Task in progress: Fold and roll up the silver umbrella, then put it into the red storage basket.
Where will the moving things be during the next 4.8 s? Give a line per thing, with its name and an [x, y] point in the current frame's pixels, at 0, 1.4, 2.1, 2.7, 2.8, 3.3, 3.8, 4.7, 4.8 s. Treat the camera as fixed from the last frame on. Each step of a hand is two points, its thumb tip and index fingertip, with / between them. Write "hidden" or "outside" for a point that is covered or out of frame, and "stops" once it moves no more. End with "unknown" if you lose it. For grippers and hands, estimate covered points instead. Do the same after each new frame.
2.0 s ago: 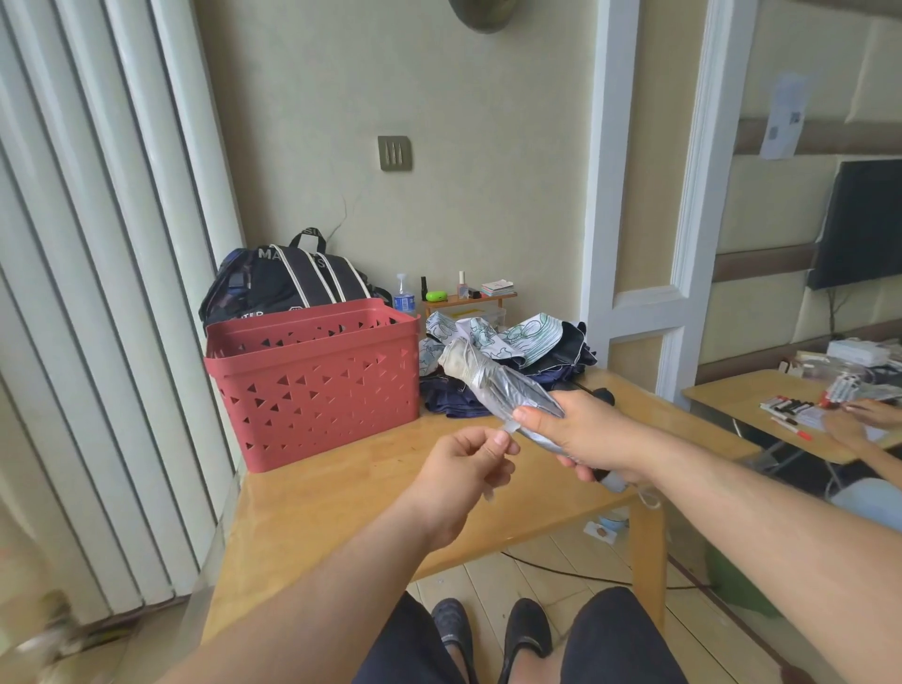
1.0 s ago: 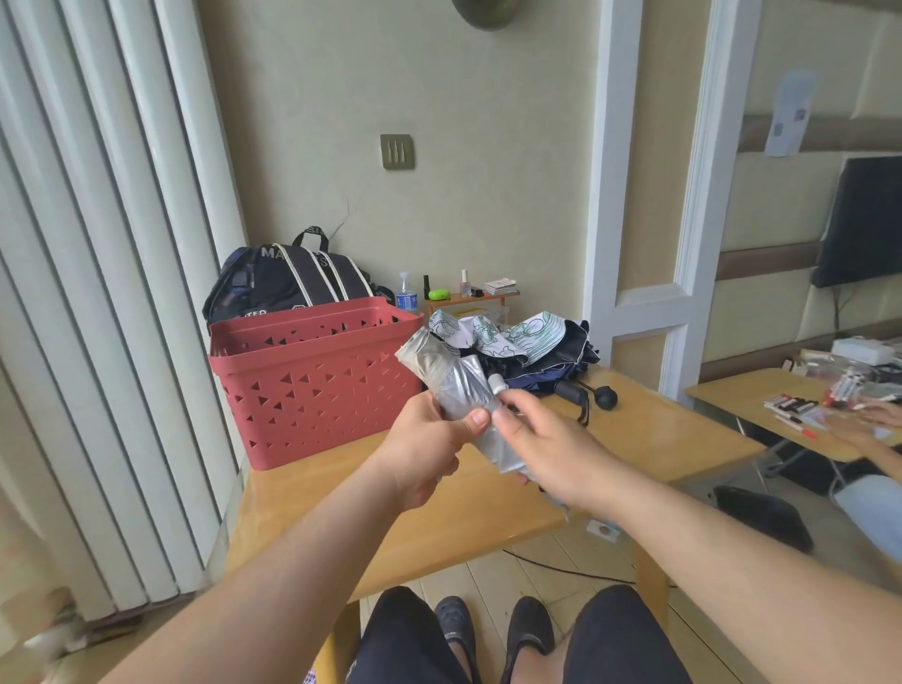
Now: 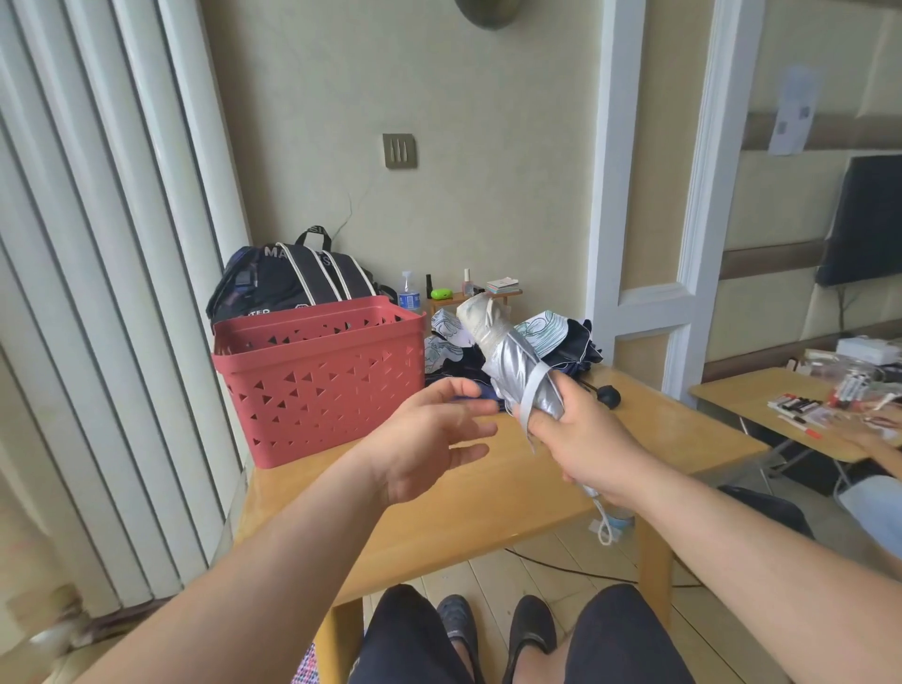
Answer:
silver folding umbrella: [526, 378] [508, 352] [502, 396] [517, 382] [519, 381] [511, 381] [493, 394] [433, 393] [447, 394]
left hand: [484, 431]/[485, 396] [509, 424]/[517, 430] [493, 398]/[501, 399] [501, 397]/[481, 366] [509, 395]/[484, 363] [501, 392]/[467, 358] [487, 394]/[489, 382] [447, 360]/[441, 367] [456, 358]/[463, 348]
right hand: [519, 405]/[517, 384] [526, 385]/[544, 349] [502, 399]/[495, 435] [517, 387]/[502, 378] [518, 386]/[503, 373] [514, 390]/[500, 376] [488, 418]/[482, 411] [460, 455]/[463, 426] [478, 429]/[452, 458]

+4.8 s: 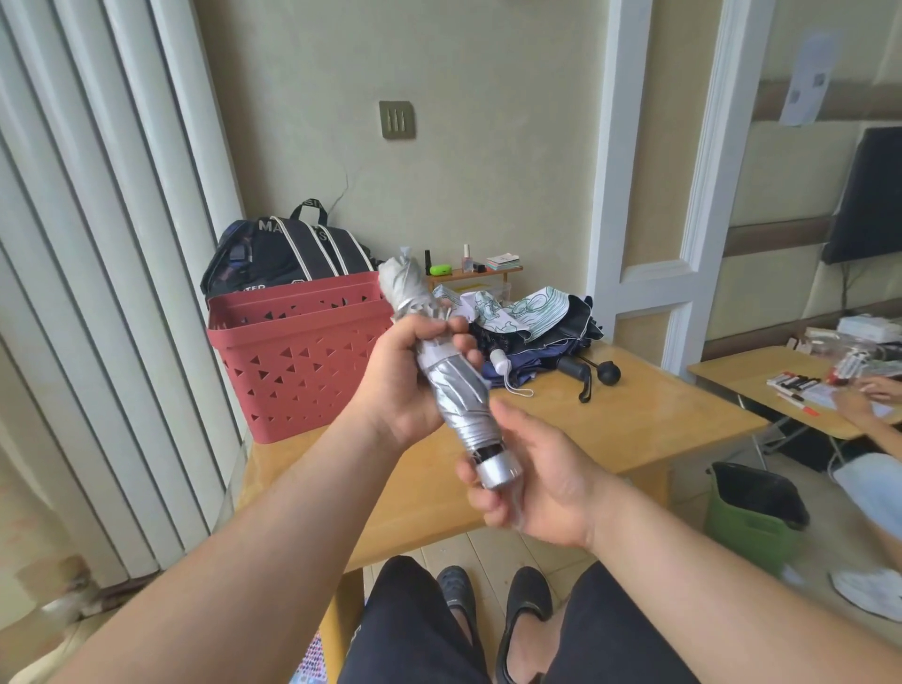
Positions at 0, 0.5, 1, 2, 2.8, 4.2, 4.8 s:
silver folding umbrella: [445, 367] [511, 327] [511, 320] [512, 308] [511, 311] stops
left hand: [455, 330]/[462, 319] [504, 332]/[503, 360] [507, 352]/[514, 372] [507, 338]/[503, 345] [499, 345]/[510, 361] [529, 331]/[514, 364] [502, 350]/[502, 368]
right hand: [477, 401]/[450, 431] [516, 396]/[536, 357] [520, 368]/[533, 341] [531, 356]/[532, 325] [536, 355]/[530, 328] [524, 380]/[538, 337] [519, 356]/[524, 333]

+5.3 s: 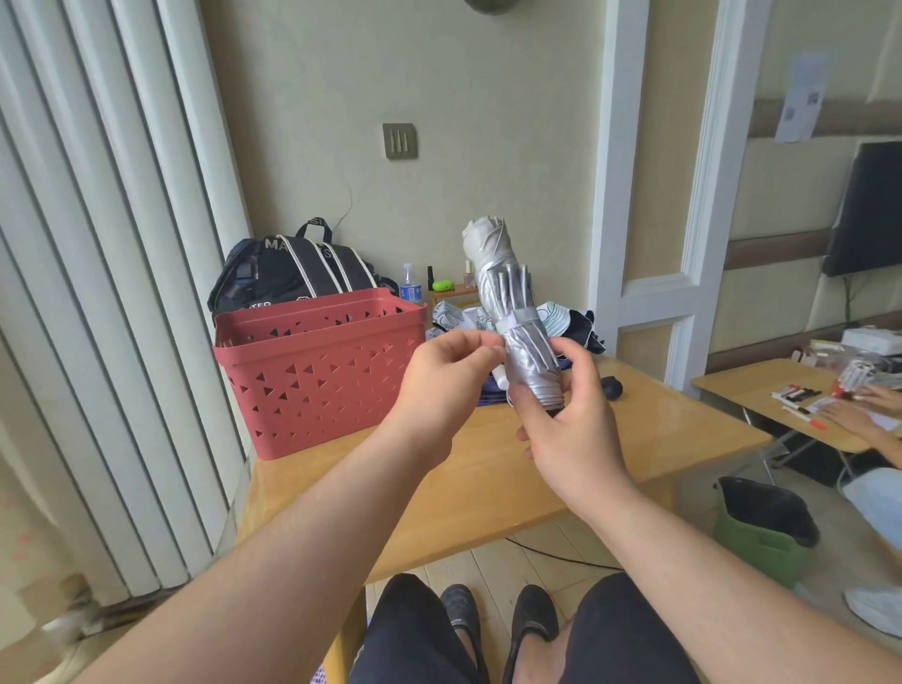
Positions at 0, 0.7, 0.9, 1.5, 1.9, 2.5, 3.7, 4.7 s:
silver folding umbrella: [516, 322] [513, 344] [514, 342] [507, 358] [500, 365] stops
left hand: [494, 349]/[502, 350] [511, 357]/[517, 370] [509, 365]/[506, 373] [521, 382]/[513, 387] [504, 376]/[509, 395] [501, 388]/[505, 400] [482, 329]/[475, 346] [494, 326]/[483, 342]
right hand: [515, 384]/[540, 342] [520, 401]/[538, 362] [521, 400]/[539, 361] [517, 418]/[538, 373] [505, 427]/[525, 382] [539, 395]/[533, 382] [534, 423]/[547, 397] [514, 427]/[531, 397]

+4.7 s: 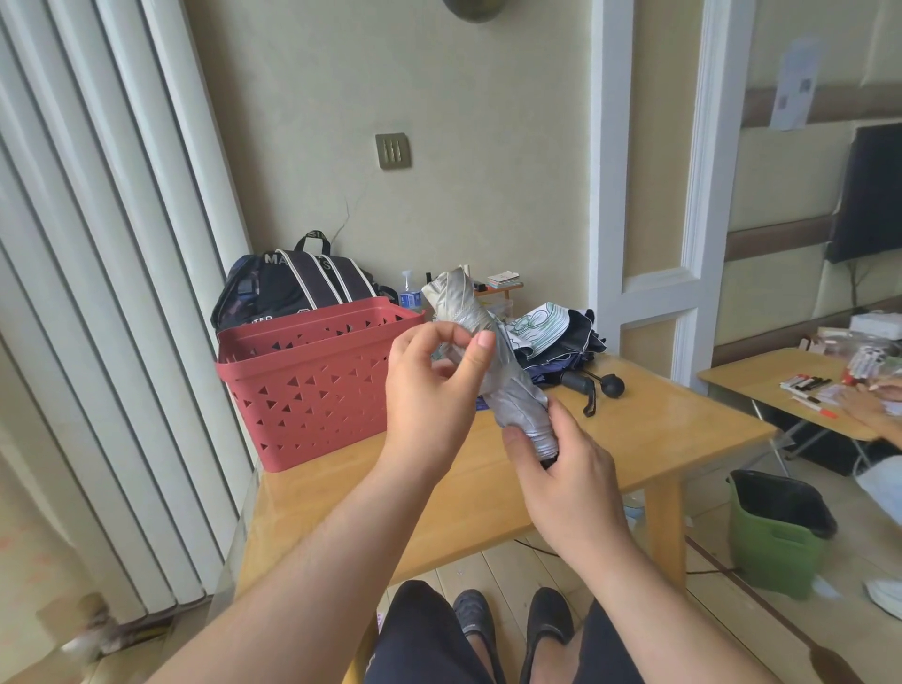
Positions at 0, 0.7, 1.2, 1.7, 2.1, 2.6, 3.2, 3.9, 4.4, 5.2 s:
left hand: [485, 331]/[475, 347] [452, 353]/[460, 360] [454, 338]/[473, 351] [472, 344]/[478, 364] [466, 345]/[476, 359] [464, 344]/[482, 360] [476, 351]/[475, 366] [496, 355]/[490, 374] [478, 352]/[485, 366] [470, 366]/[469, 378]
right hand: [510, 429]/[527, 399] [505, 433]/[530, 390] [507, 440]/[531, 392] [534, 415]/[534, 387] [523, 413]/[526, 394] [516, 419]/[517, 410] [511, 427]/[526, 428] [569, 401]/[536, 403] [500, 431]/[519, 427] [500, 426]/[516, 426]

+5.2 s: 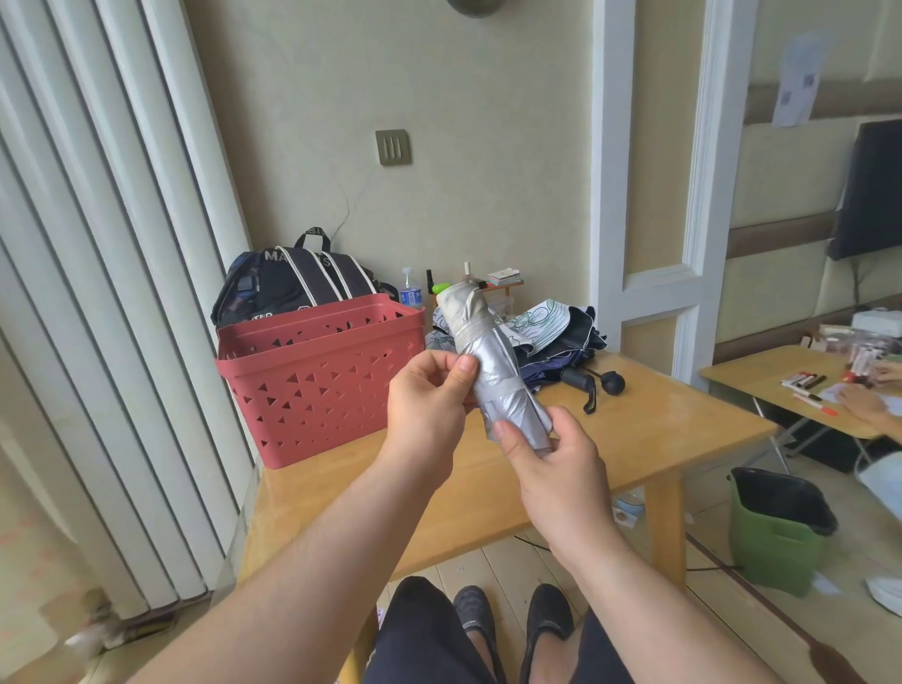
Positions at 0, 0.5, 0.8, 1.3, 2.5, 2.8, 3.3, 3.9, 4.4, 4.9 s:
silver folding umbrella: [498, 375] [506, 370] [498, 368] [497, 374] [510, 369] [510, 371] [507, 370] [389, 250] [316, 332] [328, 379]
left hand: [469, 362]/[469, 375] [464, 327]/[474, 353] [484, 331]/[474, 360] [459, 352]/[476, 362] [484, 345]/[489, 364] [489, 350]/[479, 361] [513, 302]/[455, 273] [353, 215]/[333, 195] [284, 354]/[277, 342] [294, 376]/[293, 379]
right hand: [500, 423]/[516, 422] [504, 435]/[540, 406] [540, 409]/[532, 409] [509, 416]/[517, 409] [512, 410]/[527, 410] [526, 400]/[525, 410] [509, 422]/[513, 423] [410, 264]/[409, 257] [339, 337]/[346, 326] [345, 358]/[333, 363]

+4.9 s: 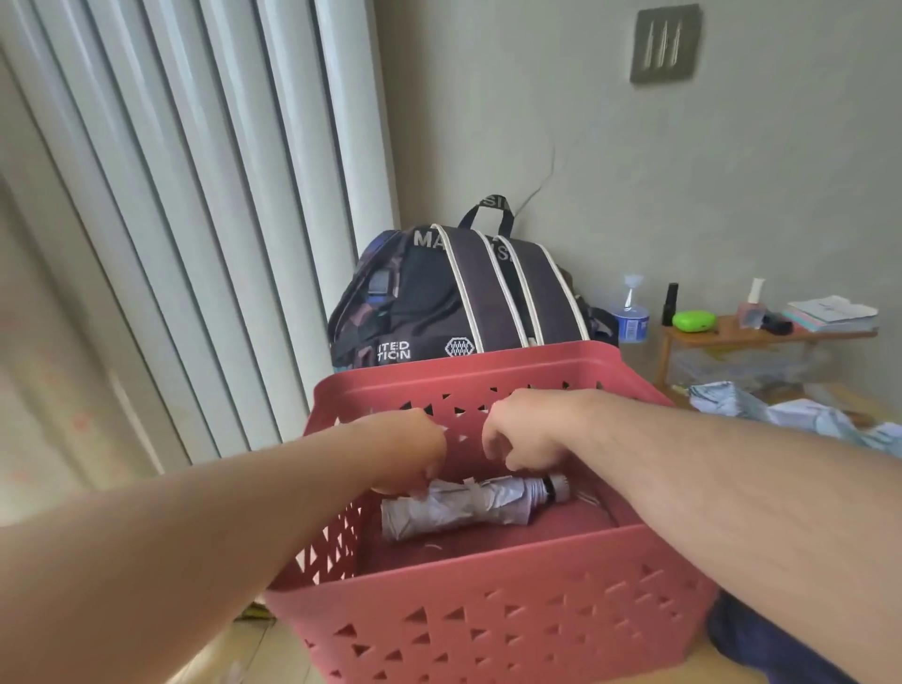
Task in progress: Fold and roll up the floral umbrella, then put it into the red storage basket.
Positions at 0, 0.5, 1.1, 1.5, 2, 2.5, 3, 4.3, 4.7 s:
floral umbrella with black lining: [803, 423] [803, 423] [764, 463] [776, 437] [881, 307] outside [868, 575] [900, 434] [890, 436]
left hand: [423, 481]/[422, 479] [704, 347]/[741, 331] outside outside outside unknown
right hand: [515, 459]/[491, 459] [873, 395]/[848, 398] [876, 646]/outside outside outside unknown

